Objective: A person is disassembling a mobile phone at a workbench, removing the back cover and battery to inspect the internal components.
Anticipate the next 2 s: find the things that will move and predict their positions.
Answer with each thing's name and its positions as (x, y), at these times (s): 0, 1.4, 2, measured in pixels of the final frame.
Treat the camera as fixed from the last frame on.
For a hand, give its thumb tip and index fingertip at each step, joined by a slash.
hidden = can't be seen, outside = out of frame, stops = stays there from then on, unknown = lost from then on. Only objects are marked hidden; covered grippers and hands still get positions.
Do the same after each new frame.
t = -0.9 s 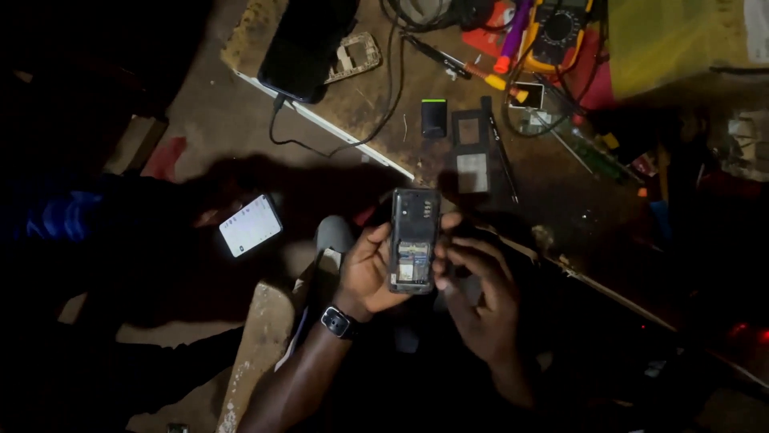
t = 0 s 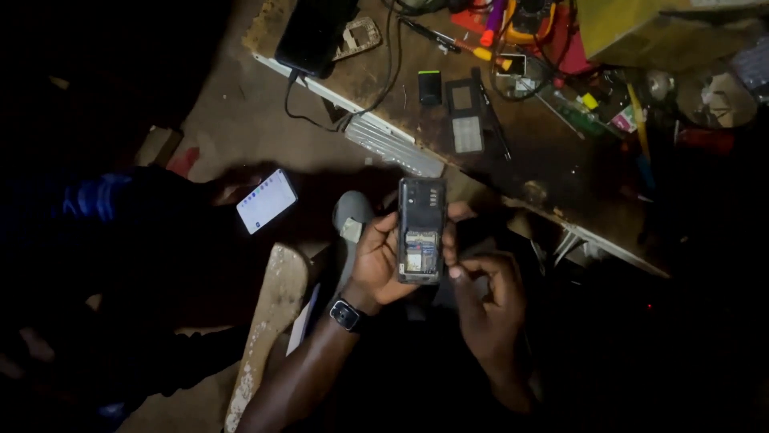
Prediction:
black mobile phone with open back: (422, 231) (402, 344) (397, 316)
left hand: (393, 215)/(458, 209) (371, 336)/(444, 318) (375, 315)/(423, 286)
right hand: (458, 270)/(463, 266) (421, 414)/(430, 386) (414, 391)/(420, 353)

